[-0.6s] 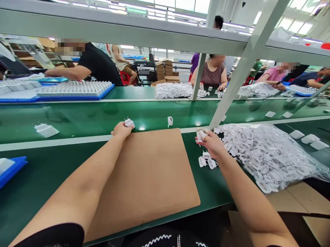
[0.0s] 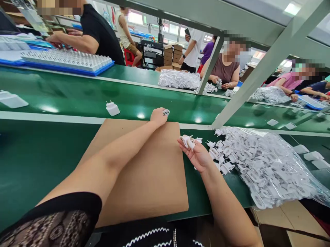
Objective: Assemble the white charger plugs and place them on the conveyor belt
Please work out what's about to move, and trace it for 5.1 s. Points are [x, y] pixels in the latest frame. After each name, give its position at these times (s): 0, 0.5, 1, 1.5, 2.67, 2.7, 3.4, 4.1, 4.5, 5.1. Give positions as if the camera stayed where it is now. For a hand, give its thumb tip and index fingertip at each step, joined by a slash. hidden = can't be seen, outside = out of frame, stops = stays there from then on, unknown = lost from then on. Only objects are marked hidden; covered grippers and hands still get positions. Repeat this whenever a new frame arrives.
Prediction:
white charger body: [166, 113] [157, 155] [153, 154] [147, 155] [135, 150] [134, 143] [31, 104] stops
white charger body: hidden [169, 118] [169, 118] [169, 118] [169, 118] [169, 118] [169, 118] [158, 151] [151, 151] [150, 151]
white two-pin plug cap: [187, 141] [172, 153] [168, 156] [163, 155] hidden hidden hidden hidden hidden hidden
white two-pin plug cap: hidden hidden hidden hidden hidden hidden [190, 140] [173, 147] [168, 149] [169, 149]
left hand: [168, 117]/[168, 114] [166, 162]/[169, 152] [165, 159]/[166, 156] [165, 160]/[165, 158] [164, 149]/[164, 146] [161, 143]/[161, 140] [171, 121]/[173, 106] [171, 156]/[170, 148] [170, 154]/[169, 151] [171, 155]/[168, 152]
right hand: [186, 141]/[184, 137] [174, 150]/[173, 147] [170, 154]/[171, 147] [166, 153]/[158, 148] [175, 148]/[176, 134] [180, 146]/[181, 133] [187, 140]/[191, 133] [180, 149]/[173, 140] [176, 151]/[164, 144] [176, 151]/[168, 151]

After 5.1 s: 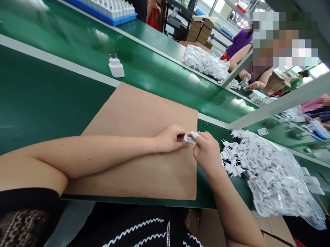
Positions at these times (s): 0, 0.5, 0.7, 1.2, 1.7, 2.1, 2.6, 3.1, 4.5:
white charger body: [188, 138] [185, 141] [185, 146] [182, 111] [163, 76] [143, 69] [81, 47] stops
white charger body: hidden hidden hidden [239, 113] [239, 113] [239, 113] [239, 113] [226, 111] [175, 137]
white two-pin plug cap: hidden hidden hidden hidden [224, 155] [211, 149] [190, 139] [189, 141] [189, 138]
left hand: [190, 145]/[187, 140] [192, 145]/[188, 138] [193, 145]/[193, 134] [182, 114]/[182, 110] [162, 85]/[160, 79] [169, 84]/[163, 64] [183, 113]/[185, 102] [207, 111]/[209, 105] [186, 144]/[186, 141]
right hand: [199, 143]/[189, 140] [199, 138]/[195, 132] [197, 137]/[203, 125] [221, 163]/[221, 154] [232, 163]/[226, 160] [212, 152]/[214, 150] [192, 143]/[189, 139] [194, 146]/[188, 137] [197, 142]/[187, 134]

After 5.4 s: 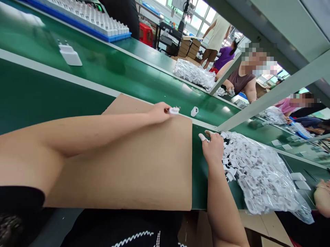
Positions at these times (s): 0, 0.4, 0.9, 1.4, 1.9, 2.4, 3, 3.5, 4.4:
white charger body: [174, 110] [150, 100] [114, 84] stops
white charger body: [194, 111] [194, 111] [190, 118] [175, 138] [169, 138] [175, 141] [179, 151] [173, 147] [167, 140]
white two-pin plug cap: hidden [206, 134] [201, 134] [180, 140] [178, 141] [179, 141] hidden hidden hidden
left hand: [176, 117]/[173, 114] [177, 103]/[171, 85] [188, 123]/[191, 117] [180, 148]/[177, 146] [180, 148]/[174, 147] [182, 148]/[176, 146] [180, 150]/[177, 145] [178, 149]/[175, 144] [178, 147]/[179, 143]
right hand: [202, 136]/[204, 133] [204, 135]/[205, 129] [199, 134]/[202, 129] [188, 143]/[179, 134] [186, 143]/[177, 136] [186, 145]/[178, 140] [186, 144]/[178, 135] [188, 142]/[180, 137] [182, 141]/[179, 135]

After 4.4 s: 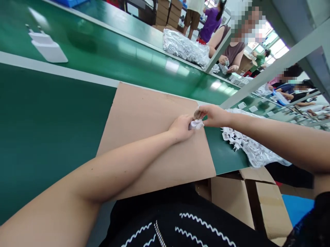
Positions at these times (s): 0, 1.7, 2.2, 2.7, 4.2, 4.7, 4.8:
white charger body: [195, 124] [214, 124] [218, 122] [221, 126] [213, 74] stops
white charger body: hidden hidden hidden [245, 97] [245, 97] [231, 93] [235, 96]
white two-pin plug cap: hidden hidden hidden hidden [185, 131] [187, 132] [194, 127]
left hand: [194, 129]/[194, 126] [196, 130]/[193, 128] [196, 131]/[195, 127] [196, 131]/[194, 128] [183, 77]/[181, 64] [202, 97]/[201, 95] [198, 101]/[197, 98]
right hand: [198, 123]/[194, 119] [232, 114]/[240, 114] [234, 115]/[242, 116] [231, 120]/[230, 118] [182, 133]/[180, 131] [185, 134]/[184, 132] [192, 127]/[190, 123]

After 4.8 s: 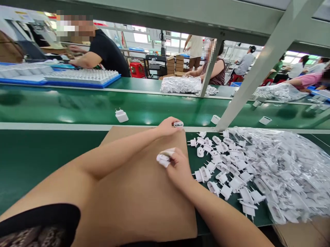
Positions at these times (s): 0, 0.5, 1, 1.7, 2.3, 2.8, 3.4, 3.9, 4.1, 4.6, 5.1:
white charger body: [178, 124] [132, 155] [126, 157] [135, 150] [121, 162] [142, 123] [61, 119] stops
white charger body: hidden [171, 122] [171, 122] [171, 122] [171, 122] [171, 122] [171, 122] [147, 144] [135, 160] [122, 160] [114, 162]
white two-pin plug cap: [163, 159] [164, 152] [167, 152] hidden hidden hidden hidden hidden hidden hidden hidden
white two-pin plug cap: hidden hidden hidden hidden hidden hidden hidden [178, 146] [170, 151] [163, 153] [156, 156]
left hand: [181, 128]/[181, 125] [166, 158]/[164, 155] [164, 159]/[163, 156] [168, 152]/[167, 147] [168, 162]/[166, 159] [156, 125]/[155, 121] [167, 120]/[162, 110] [169, 146]/[160, 139] [167, 168]/[163, 151] [159, 163]/[162, 159] [159, 163]/[157, 162]
right hand: [161, 160]/[158, 156] [169, 152]/[161, 147] [172, 156]/[166, 153] [176, 149]/[173, 137] [173, 156]/[170, 153] [193, 152]/[192, 147] [197, 148]/[190, 144] [175, 146]/[178, 142] [165, 153]/[172, 146] [163, 154]/[165, 148] [163, 155]/[153, 152]

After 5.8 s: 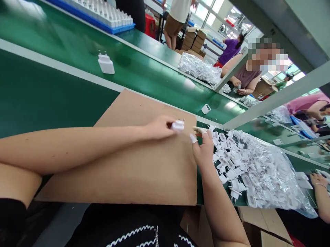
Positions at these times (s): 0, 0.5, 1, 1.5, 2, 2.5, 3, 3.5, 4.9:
white charger body: [178, 126] [154, 100] [136, 81] [136, 81] [136, 81] [136, 81] [136, 81] [136, 81] hidden
white charger body: [206, 109] [206, 109] [199, 103] [177, 131] [170, 136] [168, 136] [170, 136] [172, 138] [154, 89]
white two-pin plug cap: hidden [207, 134] [197, 138] [189, 139] [185, 136] [177, 137] [178, 136] [178, 138] hidden
left hand: [180, 133]/[179, 128] [173, 92]/[163, 79] [198, 107]/[196, 101] [174, 139]/[183, 125] [176, 145]/[177, 140] [176, 144]/[176, 141] [176, 144]/[175, 142] [176, 144]/[174, 142] [164, 94]/[148, 71]
right hand: [193, 137]/[194, 128] [207, 137]/[207, 129] [201, 134]/[198, 134] [186, 139]/[191, 138] [185, 137]/[191, 127] [183, 138]/[177, 132] [181, 137]/[177, 132] [180, 139]/[175, 133] [214, 176]/[211, 168]

